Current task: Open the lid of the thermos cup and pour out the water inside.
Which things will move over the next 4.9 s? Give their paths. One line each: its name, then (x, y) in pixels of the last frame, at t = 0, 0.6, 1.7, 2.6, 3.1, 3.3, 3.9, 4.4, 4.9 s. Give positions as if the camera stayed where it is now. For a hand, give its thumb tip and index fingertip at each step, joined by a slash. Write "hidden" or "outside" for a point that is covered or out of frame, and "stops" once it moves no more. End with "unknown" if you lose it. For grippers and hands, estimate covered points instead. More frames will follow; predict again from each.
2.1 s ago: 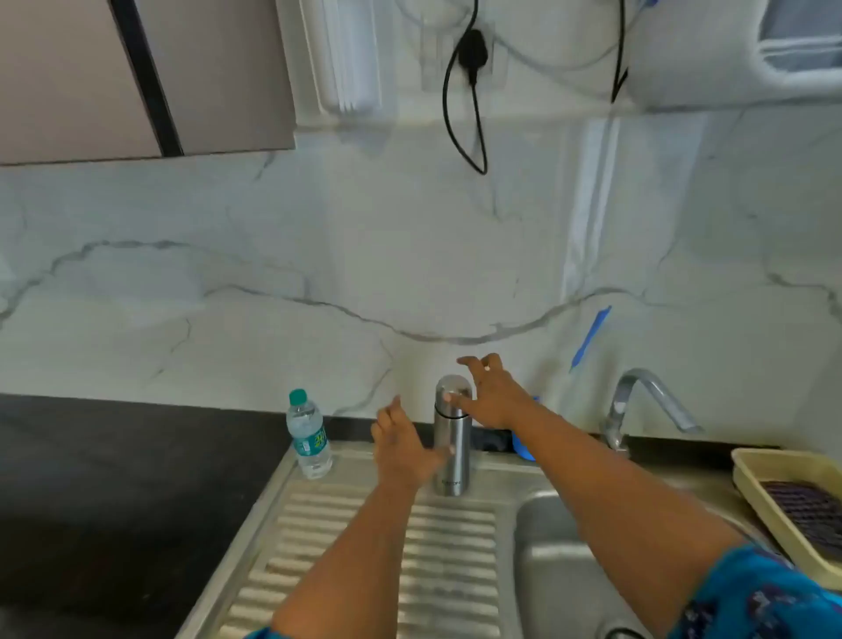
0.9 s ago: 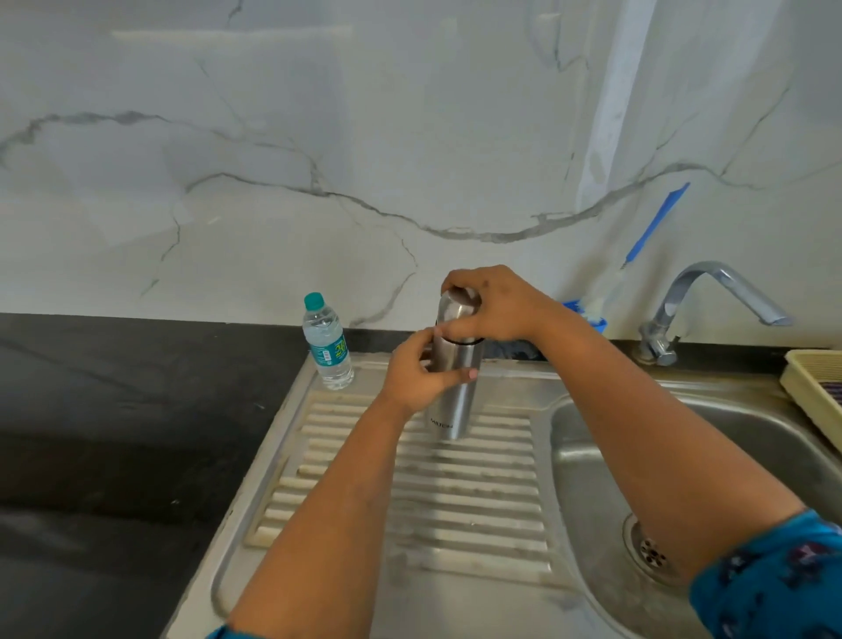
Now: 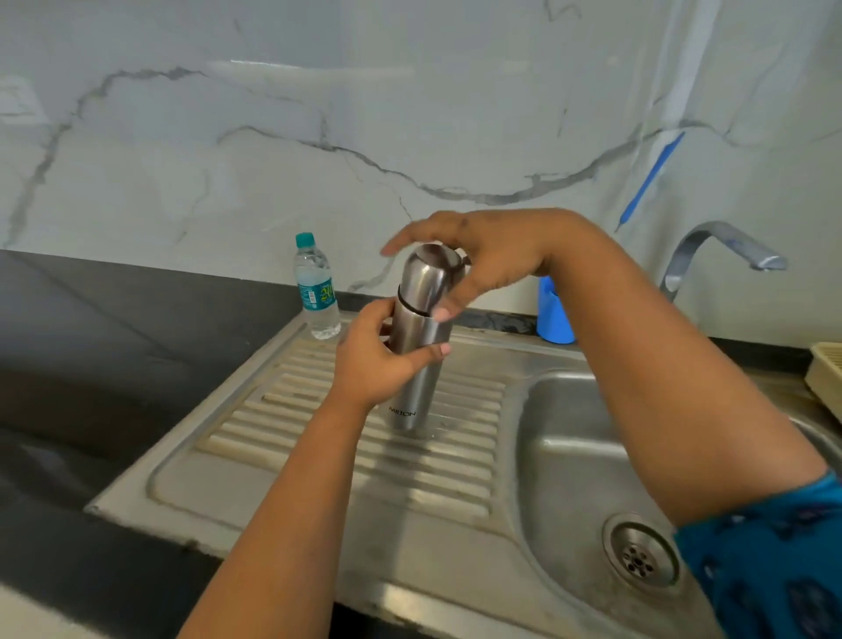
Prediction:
stainless steel thermos body: (416, 368) (532, 511) (405, 456) (401, 463) stops
steel thermos cup lid: (429, 277) (572, 375) (474, 391) stops
black thermos stopper: hidden hidden (384, 345) (387, 367) (387, 372) (384, 367) (396, 370) (389, 360) (388, 357)
left hand: (450, 346)/(415, 313) (562, 433)/(486, 383) (418, 409)/(380, 381) (424, 422)/(371, 386) (429, 434)/(375, 386) stops
right hand: (423, 308)/(390, 255) (529, 399)/(485, 300) (468, 405)/(466, 363) (332, 364)/(382, 330) (305, 360)/(369, 316) (382, 374)/(349, 343) (350, 370)/(351, 288) (354, 367)/(362, 299) (356, 367)/(359, 290)

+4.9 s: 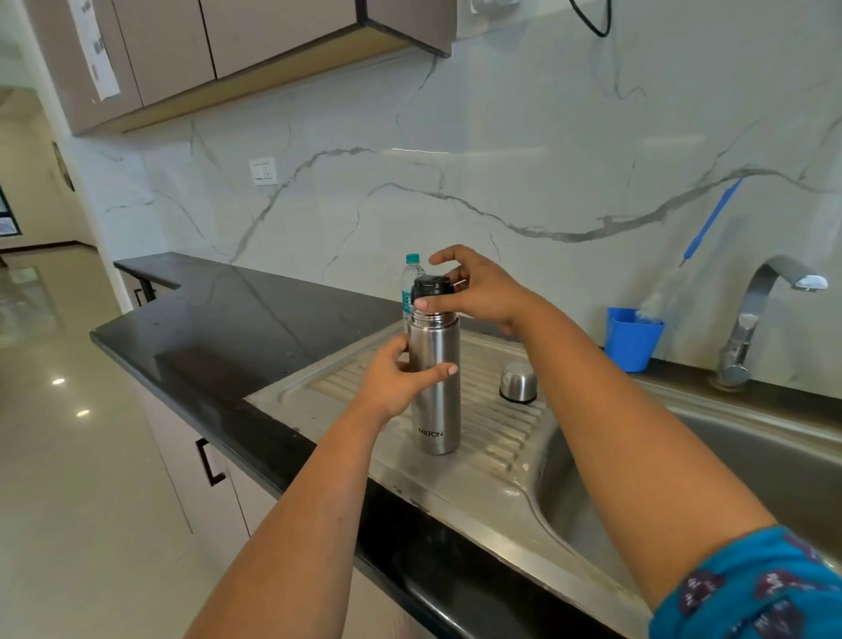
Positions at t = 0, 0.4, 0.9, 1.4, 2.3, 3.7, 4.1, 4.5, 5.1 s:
stainless steel thermos body: (435, 385) (416, 373) (377, 363) (404, 369) (775, 491) (808, 515) (806, 516) (812, 516) (833, 515)
black thermos stopper: (433, 292) (476, 331) (466, 363) (472, 369) stops
left hand: (458, 367)/(432, 342) (433, 362)/(406, 337) (392, 353)/(370, 330) (422, 359)/(401, 333) (566, 436)/(563, 421) (573, 455)/(561, 437) (575, 434)/(566, 418) (622, 432)/(612, 422) (614, 429)/(606, 422)
right hand: (415, 303)/(428, 263) (466, 335)/(480, 316) (465, 372)/(474, 356) (453, 394)/(443, 324) (727, 498)/(777, 420) (769, 534)/(746, 451) (762, 535)/(743, 450) (768, 532)/(749, 449) (788, 520)/(770, 447)

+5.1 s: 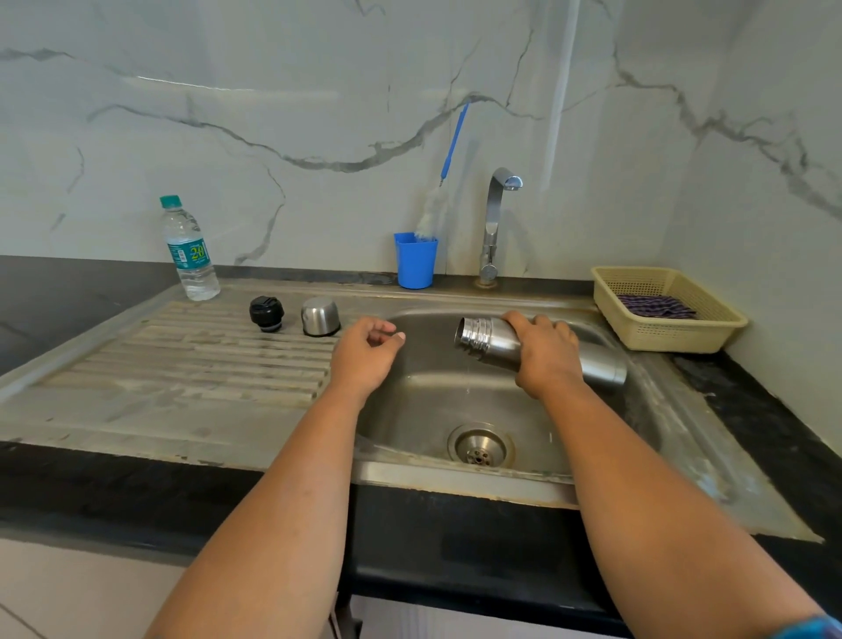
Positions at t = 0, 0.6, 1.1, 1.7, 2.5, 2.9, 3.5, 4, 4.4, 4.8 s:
left hand: (399, 332)/(393, 328) (411, 336)/(406, 333) (406, 334)/(401, 332) (405, 333)/(401, 332) (406, 334)/(404, 334) (408, 335)/(405, 334) (408, 335)/(405, 335) (406, 333)/(401, 331) (383, 385)/(339, 355) (383, 395)/(343, 364)
right hand: (521, 365)/(505, 316) (515, 365)/(500, 318) (513, 364)/(498, 316) (507, 364)/(491, 318) stops

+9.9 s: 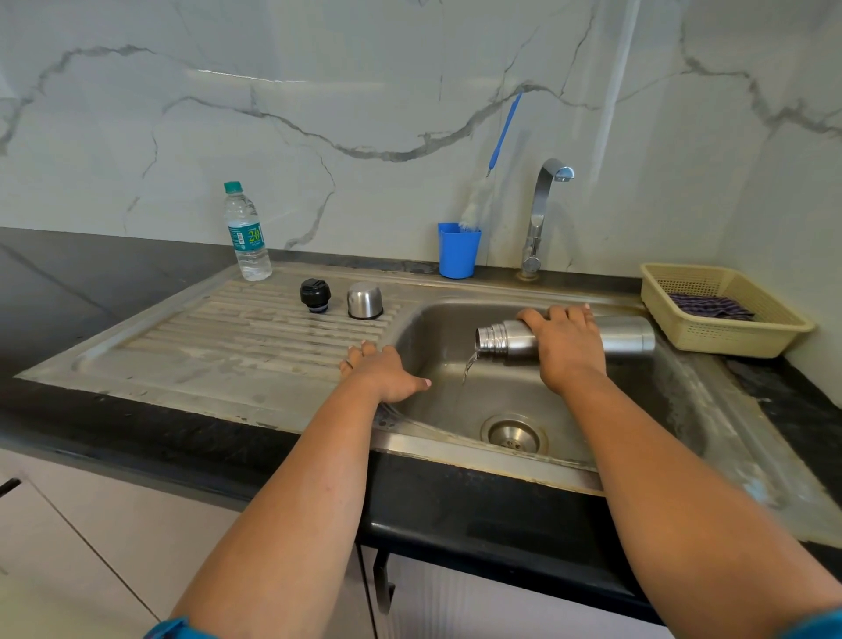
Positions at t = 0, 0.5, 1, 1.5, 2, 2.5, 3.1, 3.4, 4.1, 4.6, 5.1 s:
stainless steel thermos body: (566, 337) (567, 337) (566, 337) (566, 336) (565, 336) (564, 335) (556, 336) (556, 336) (541, 334) (521, 327) (512, 312)
left hand: (427, 380)/(387, 349) (426, 381)/(387, 348) (426, 380)/(387, 348) (427, 380)/(387, 348) (427, 380)/(387, 349) (426, 381)/(387, 349) (427, 381)/(387, 349) (426, 381)/(387, 349) (427, 383)/(386, 349) (429, 356)/(391, 319) (482, 380)/(461, 339)
right hand: (531, 354)/(521, 309) (532, 355)/(522, 310) (535, 353)/(521, 310) (532, 353)/(521, 311) (530, 355)/(519, 311) (530, 357)/(518, 313) (529, 360)/(516, 316) (529, 359)/(516, 316) (516, 367)/(495, 329) (501, 359)/(476, 324) (501, 354)/(460, 317)

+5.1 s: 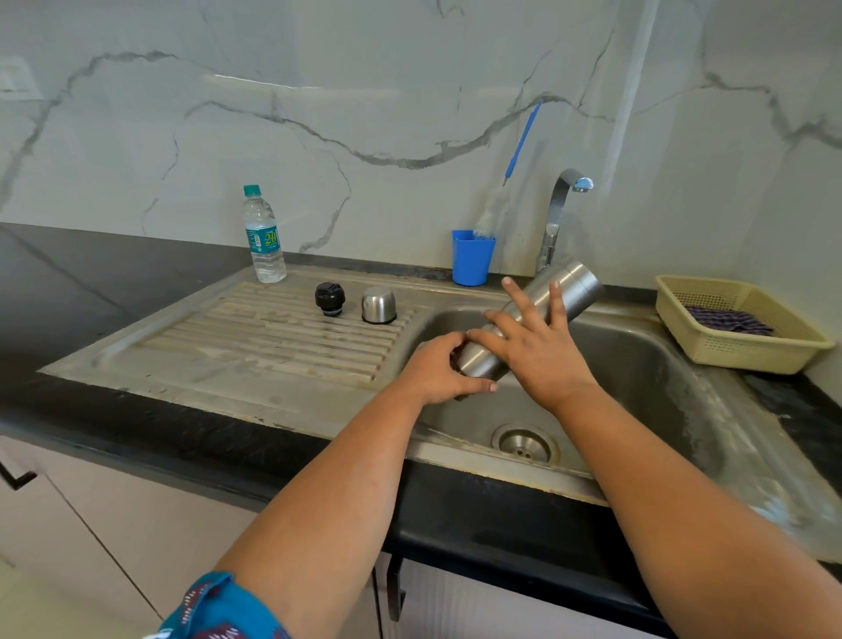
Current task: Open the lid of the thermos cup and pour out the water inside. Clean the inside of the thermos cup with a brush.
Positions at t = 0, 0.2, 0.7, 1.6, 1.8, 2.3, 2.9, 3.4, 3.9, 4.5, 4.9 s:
stainless steel thermos body: (529, 320) (507, 318) (521, 308) (500, 311) (496, 320) (313, 230) (239, 248) (234, 250) stops
left hand: (498, 388)/(476, 346) (490, 378)/(468, 337) (502, 378)/(480, 343) (479, 353)/(471, 321) (478, 356)/(470, 324) (301, 266)/(283, 242) (228, 276)/(217, 251) (228, 279)/(210, 253) (232, 284)/(208, 258) (219, 254)/(212, 242) (421, 276)/(423, 279)
right hand: (516, 362)/(476, 324) (540, 332)/(537, 260) (507, 337)/(505, 321) (491, 350)/(509, 316) (481, 352)/(502, 324) (299, 268)/(321, 244) (233, 277)/(256, 247) (231, 281)/(254, 251) (233, 282)/(257, 254) (281, 251)/(292, 258) (477, 198)/(465, 188)

